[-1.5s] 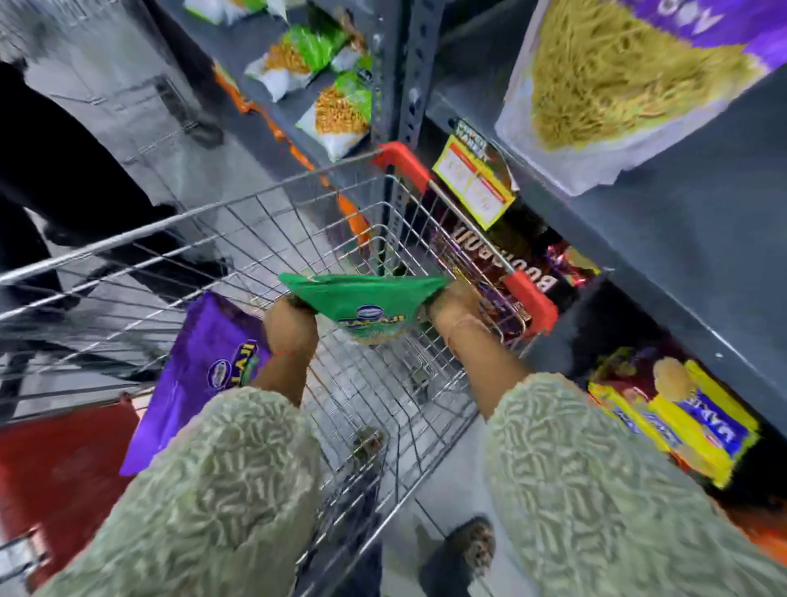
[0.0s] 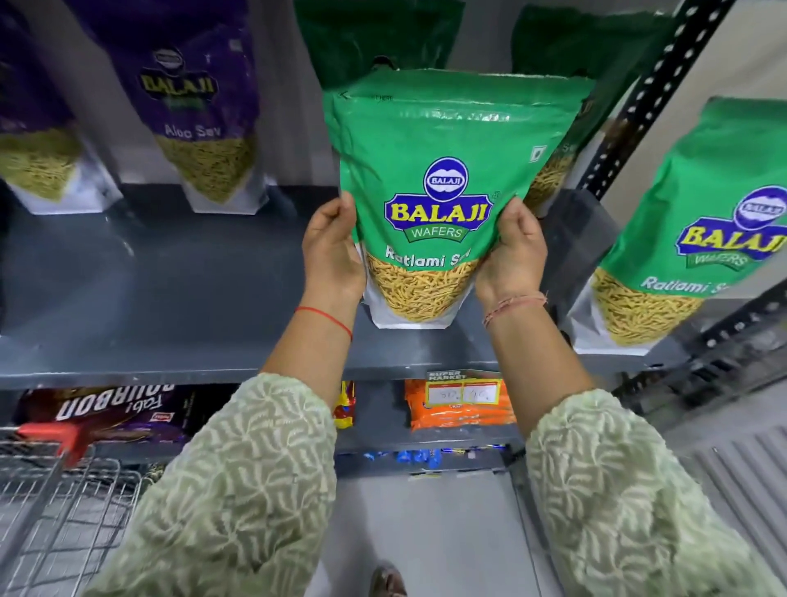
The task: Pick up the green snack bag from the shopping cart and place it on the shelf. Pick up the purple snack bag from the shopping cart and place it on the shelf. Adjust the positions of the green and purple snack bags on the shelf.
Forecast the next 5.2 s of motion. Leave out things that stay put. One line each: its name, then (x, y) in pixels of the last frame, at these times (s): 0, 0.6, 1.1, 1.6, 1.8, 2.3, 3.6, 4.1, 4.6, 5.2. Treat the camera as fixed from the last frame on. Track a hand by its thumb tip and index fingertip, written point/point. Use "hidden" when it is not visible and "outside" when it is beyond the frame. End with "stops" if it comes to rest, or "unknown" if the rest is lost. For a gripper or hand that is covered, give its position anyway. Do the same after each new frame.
green Balaji Ratlami Sev bag: (437, 203) (420, 217) (420, 217) (420, 217) (420, 217) (420, 217) (420, 217) (420, 217) (420, 217) (418, 237)
purple Balaji Aloo Sev bag: outside outside outside outside outside outside (131, 231) (118, 225) (69, 231) (69, 231)
left hand: (355, 199)/(353, 201) outside outside outside outside outside (128, 371)/(121, 307) (130, 376)/(113, 310) (358, 341)/(326, 305) (379, 361)/(351, 312)
right hand: (502, 201)/(491, 191) (96, 381)/(118, 366) outside outside outside (47, 219)/(26, 234) (188, 362)/(213, 323) (196, 375)/(226, 319) (422, 327)/(484, 292) (435, 361)/(450, 326)

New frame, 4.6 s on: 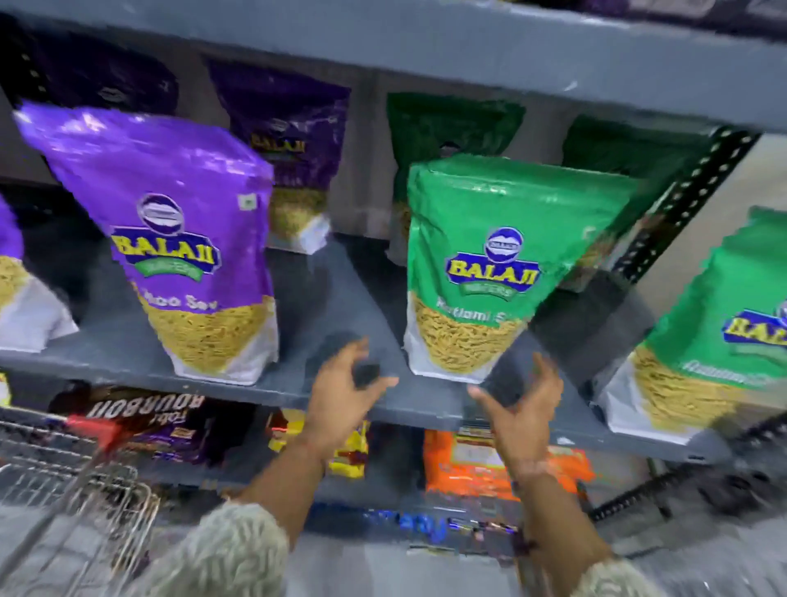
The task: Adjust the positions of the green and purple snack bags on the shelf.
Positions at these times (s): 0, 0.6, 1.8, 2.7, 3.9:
green Balaji Ratlami Sev bag: (489, 268) (471, 292) (462, 290) stops
purple Balaji Aloo Sev bag: (175, 246) (175, 246) (175, 246) (175, 246) (216, 244)
left hand: (398, 382)/(371, 344) (414, 406)/(391, 355) (625, 443)/(580, 372) (429, 409)/(365, 372) (203, 373)/(189, 310)
right hand: (463, 378)/(523, 354) (468, 414)/(485, 382) (681, 444)/(724, 417) (465, 436)/(512, 372) (223, 375)/(259, 345)

